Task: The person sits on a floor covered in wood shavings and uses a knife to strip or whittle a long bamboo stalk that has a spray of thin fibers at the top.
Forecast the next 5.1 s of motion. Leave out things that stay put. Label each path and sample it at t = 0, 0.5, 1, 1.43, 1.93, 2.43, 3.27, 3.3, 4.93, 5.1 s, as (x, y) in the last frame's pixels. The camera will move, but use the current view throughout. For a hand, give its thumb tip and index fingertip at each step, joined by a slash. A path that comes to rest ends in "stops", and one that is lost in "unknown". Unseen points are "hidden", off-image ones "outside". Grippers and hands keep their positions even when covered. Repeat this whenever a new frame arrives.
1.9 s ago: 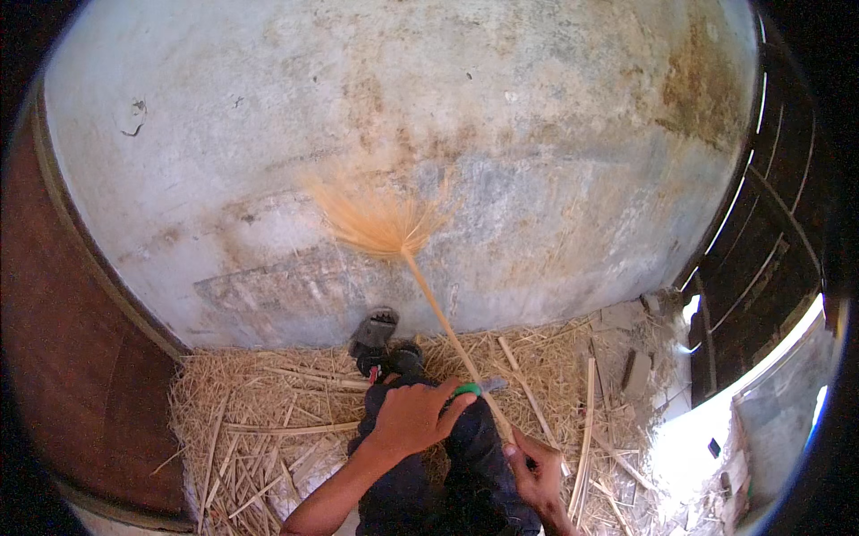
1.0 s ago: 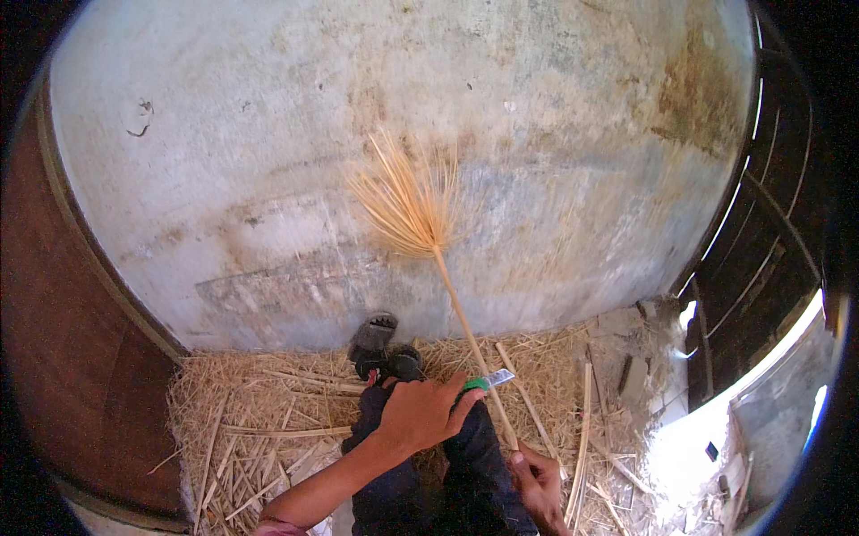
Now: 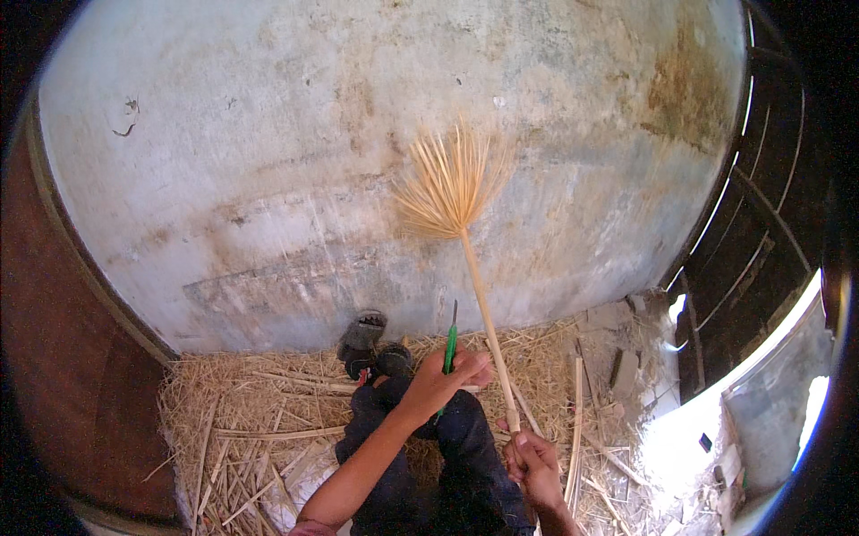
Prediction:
bamboo stalk with fan of fibers: (479, 289) (460, 290) (434, 295) (435, 309) (458, 321) (471, 325) (460, 330) (461, 332) (528, 470) (558, 340)
green utility knife: (450, 348) (454, 370) (410, 346) (406, 338) (424, 350) (437, 355) (451, 358) (455, 360) (278, 370) (279, 372)
left hand: (479, 357)/(461, 371) (487, 393)/(463, 390) (452, 350)/(427, 361) (448, 342)/(422, 352) (469, 362)/(441, 365) (477, 368)/(453, 369) (492, 379)/(467, 379) (493, 379)/(468, 379) (275, 356)/(290, 357) (275, 354)/(289, 357)
right hand: (519, 434)/(501, 427) (508, 432)/(478, 439) (492, 434)/(476, 437) (503, 443)/(491, 442) (480, 419)/(487, 405) (490, 418)/(497, 412) (500, 417)/(500, 404) (501, 417)/(502, 405) (614, 439)/(606, 435) (613, 376)/(612, 375)

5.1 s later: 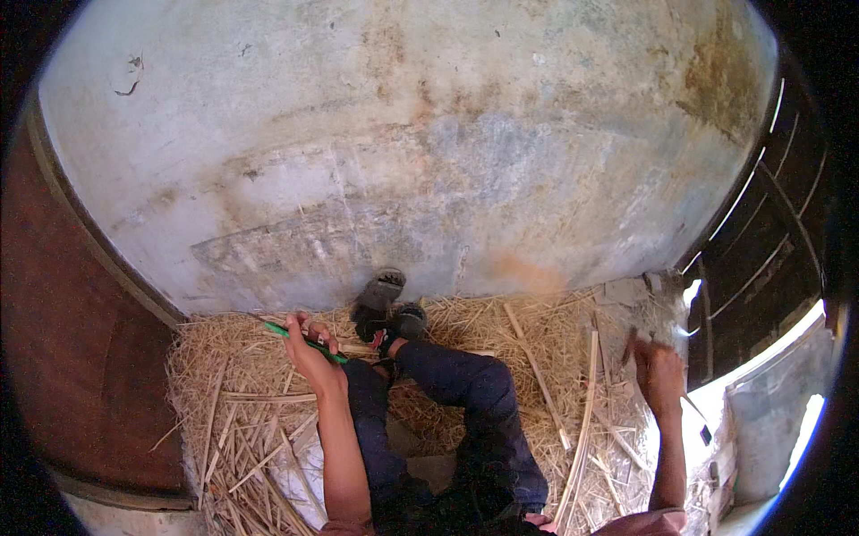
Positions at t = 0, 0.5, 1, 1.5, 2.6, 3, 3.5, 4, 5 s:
bamboo stalk with fan of fibers: (584, 311) (561, 373) (460, 466) (556, 318) (565, 302) (505, 297) (505, 302) (505, 320) (506, 335)
green utility knife: (291, 336) (327, 331) (428, 299) (442, 309) (474, 309) (502, 340) (491, 317) (503, 354) (487, 324)
left hand: (287, 317)/(302, 319) (316, 309)/(335, 314) (417, 310)/(409, 292) (431, 309)/(427, 301) (471, 318)/(464, 306) (503, 351)/(494, 335) (498, 330)/(486, 311) (504, 362)/(495, 345) (493, 332)/(480, 321)
right hand: (637, 355)/(635, 353) (648, 396)/(634, 391) (584, 439)/(573, 435) (602, 366)/(605, 356) (587, 380)/(585, 373) (537, 395)/(533, 381) (535, 404)/(527, 390) (540, 412)/(540, 393) (539, 418)/(539, 402)

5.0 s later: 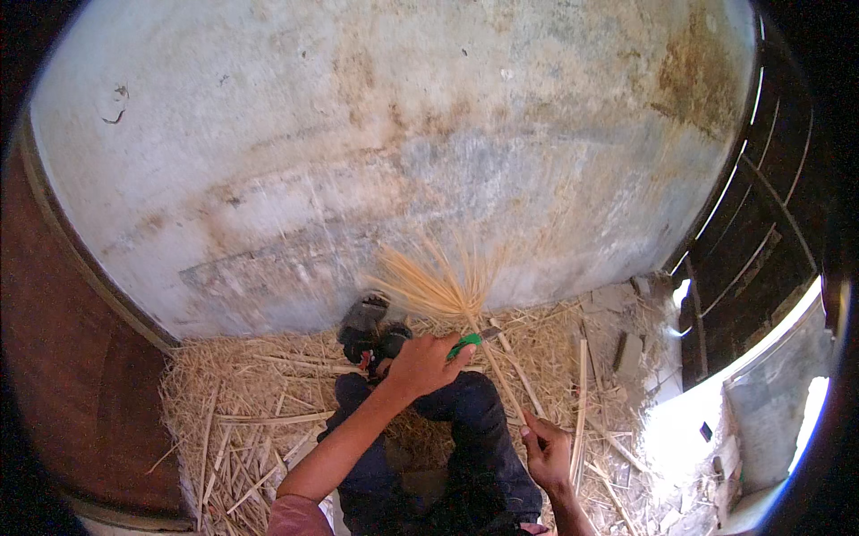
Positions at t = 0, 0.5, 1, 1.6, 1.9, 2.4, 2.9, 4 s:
bamboo stalk with fan of fibers: (487, 351) (490, 345) (490, 346) (506, 325) (518, 303) (490, 312) (485, 322) (503, 318)
green utility knife: (467, 342) (475, 349) (475, 351) (493, 360) (442, 331) (438, 312) (419, 312) (393, 299)
left hand: (472, 349)/(460, 339) (480, 358)/(468, 347) (477, 358)/(465, 345) (497, 364)/(479, 356) (471, 341)/(452, 348) (480, 315)/(451, 312) (457, 297)/(452, 293) (442, 300)/(417, 305)
right hand: (524, 431)/(524, 415) (527, 431)/(527, 418) (527, 434)/(529, 419) (533, 429)/(534, 414) (535, 421)/(538, 403) (520, 424)/(526, 405) (522, 425)/(526, 407) (538, 420)/(543, 404)

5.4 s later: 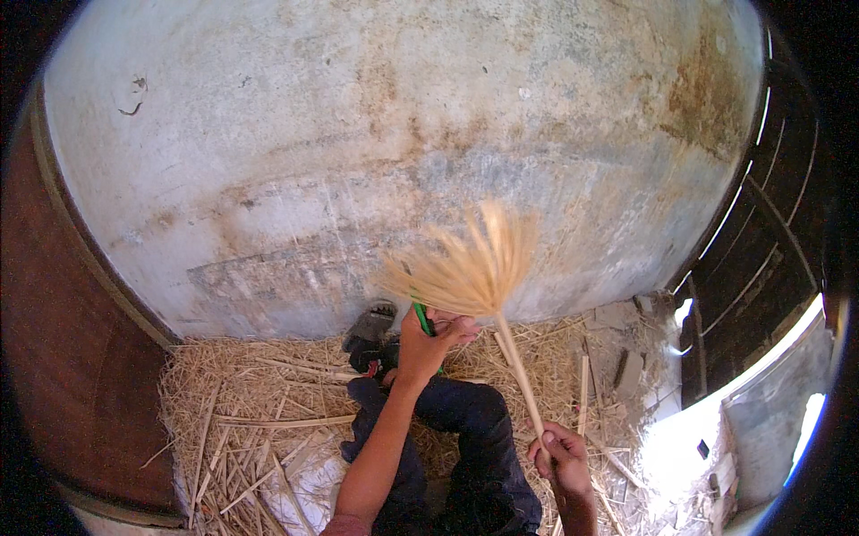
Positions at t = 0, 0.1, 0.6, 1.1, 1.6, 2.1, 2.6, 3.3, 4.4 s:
bamboo stalk with fan of fibers: (510, 343) (548, 330) (595, 316) (616, 327) (585, 342) (471, 343) (404, 351) (420, 347) (533, 406)
green utility knife: (421, 316) (415, 306) (458, 319) (430, 321) (402, 311) (344, 281) (329, 297) (341, 297) (249, 345)
left hand: (465, 318)/(455, 306) (450, 311)/(442, 309) (451, 336)/(441, 323) (424, 334)/(417, 327) (396, 324)/(385, 317) (349, 292)/(335, 288) (339, 297)/(329, 299) (353, 298)/(343, 298) (262, 334)/(259, 329)
right hand: (547, 431)/(532, 423) (564, 423)/(552, 413) (609, 414)/(609, 405) (635, 401)/(631, 392) (611, 416)/(610, 407) (509, 401)/(505, 385) (454, 386)/(446, 376) (464, 373)/(462, 369) (594, 426)/(590, 415)

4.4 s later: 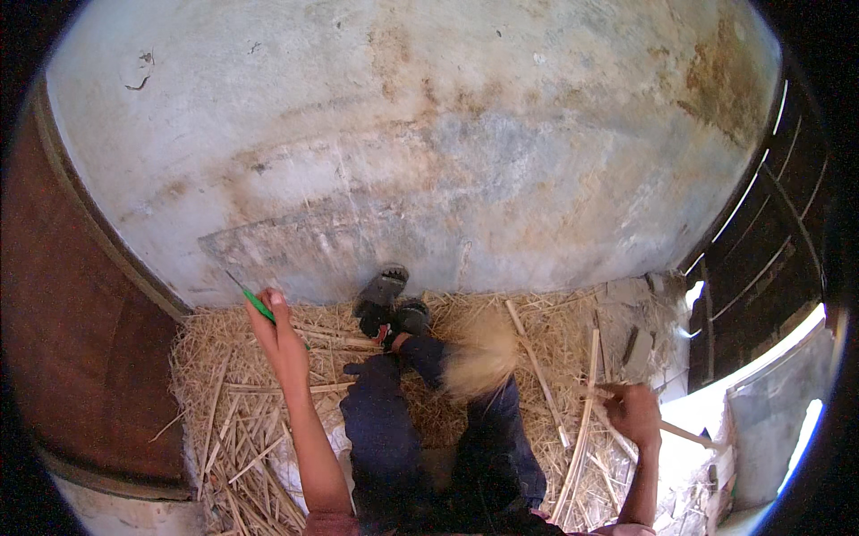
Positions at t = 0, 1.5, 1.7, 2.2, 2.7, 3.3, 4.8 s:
bamboo stalk with fan of fibers: (544, 375) (615, 421) (646, 337) (553, 329) (446, 353) (444, 312) (436, 316)
green utility knife: (259, 306) (251, 442) (255, 439) (336, 417) (418, 368) (486, 405) (456, 381)
left hand: (273, 294)/(270, 290) (256, 433)/(253, 428) (260, 432)/(260, 429) (343, 422)/(351, 430) (457, 372)/(436, 376) (484, 419)/(468, 400) (455, 389)/(434, 377)
right hand: (603, 399)/(600, 388) (670, 428)/(663, 425) (700, 395)/(698, 395) (585, 414)/(578, 408) (497, 450)/(486, 434) (518, 448)/(506, 446) (511, 458)/(503, 462)

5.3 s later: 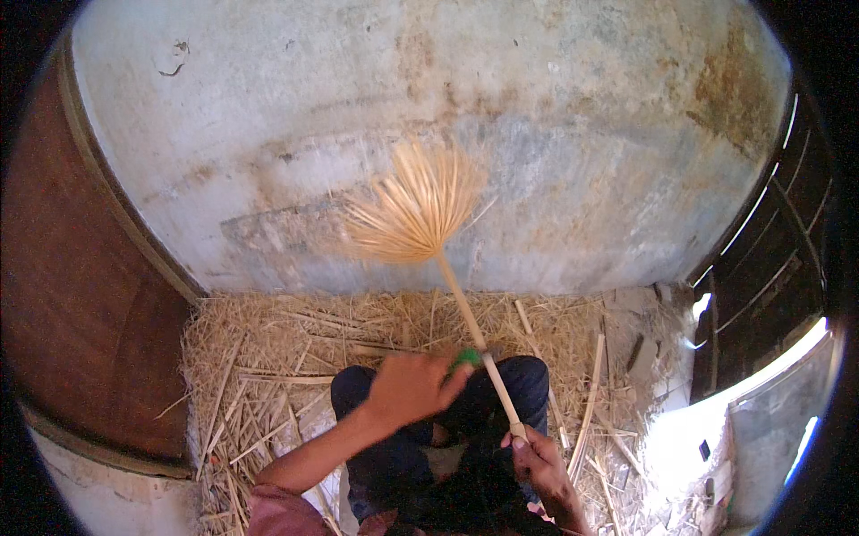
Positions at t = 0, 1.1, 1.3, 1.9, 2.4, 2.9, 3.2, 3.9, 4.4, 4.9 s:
bamboo stalk with fan of fibers: (458, 295) (461, 264) (462, 261) (453, 283) (450, 279) (444, 291) (442, 296) (440, 282) (441, 300) (440, 293)
green utility knife: (466, 356) (496, 397) (483, 371) (488, 395) (468, 357) (431, 306) (417, 290) (445, 331) (403, 267) (422, 293)
left hand: (467, 366)/(444, 352) (496, 410)/(472, 392) (482, 386)/(456, 371) (484, 409)/(467, 388) (470, 372)/(452, 351) (440, 325)/(419, 311) (423, 302)/(403, 294) (441, 339)/(420, 326) (408, 279)/(387, 275) (425, 306)/(404, 297)
right hand: (514, 441)/(504, 447) (514, 430)/(517, 408) (514, 429)/(516, 408) (509, 434)/(505, 413) (509, 435)/(507, 414) (511, 443)/(511, 424) stops

